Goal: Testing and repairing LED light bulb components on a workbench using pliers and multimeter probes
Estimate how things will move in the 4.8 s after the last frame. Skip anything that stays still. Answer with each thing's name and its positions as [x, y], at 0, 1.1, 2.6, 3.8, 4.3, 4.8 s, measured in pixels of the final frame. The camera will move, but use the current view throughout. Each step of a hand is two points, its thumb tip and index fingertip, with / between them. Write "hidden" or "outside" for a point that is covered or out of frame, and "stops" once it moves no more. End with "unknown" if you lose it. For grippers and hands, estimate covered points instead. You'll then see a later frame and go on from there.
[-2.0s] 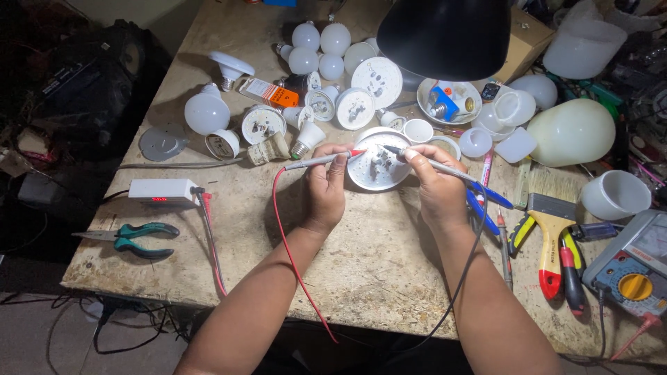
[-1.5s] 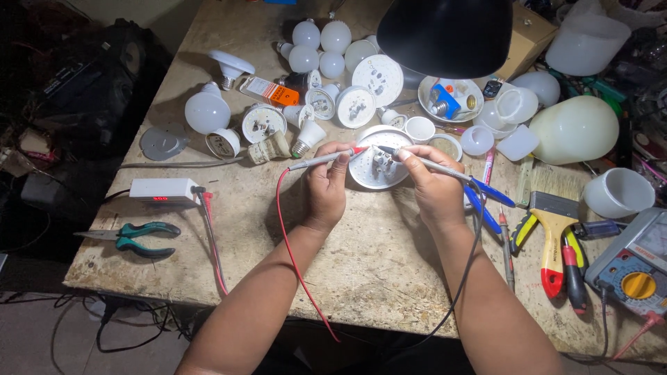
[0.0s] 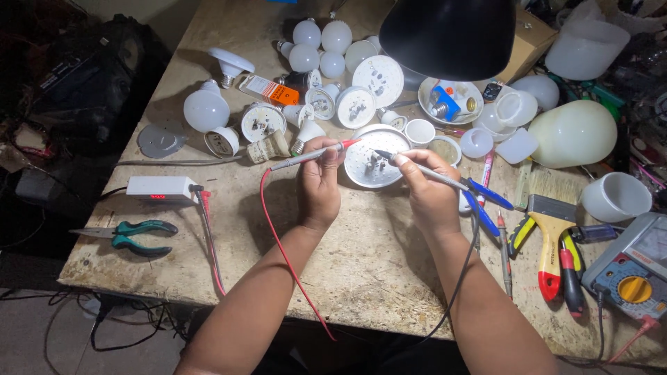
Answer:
grey test probe with red tip and red lead: [312, 155] [327, 158] [326, 160] [356, 150] hidden hidden
grey test probe with black tip and black lead: [422, 169] [426, 167] [423, 171] [438, 163] hidden hidden
left hand: [331, 147]/[337, 144] [347, 150]/[350, 149] [347, 154]/[348, 149] [366, 150]/[374, 148] unknown
right hand: [399, 157]/[400, 152] [401, 153]/[402, 148] [399, 155]/[402, 151] [414, 150]/[417, 147] unknown

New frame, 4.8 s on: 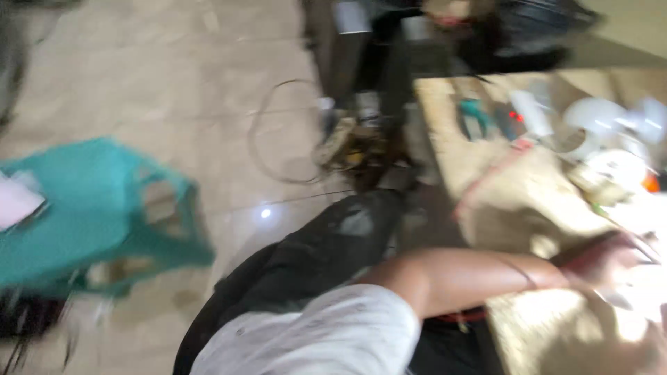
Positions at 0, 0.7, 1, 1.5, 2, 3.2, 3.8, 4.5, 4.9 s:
left hand: [644, 301]/[655, 277] outside outside outside outside outside outside outside outside
right hand: [655, 286]/[656, 277] outside outside outside outside outside outside outside outside

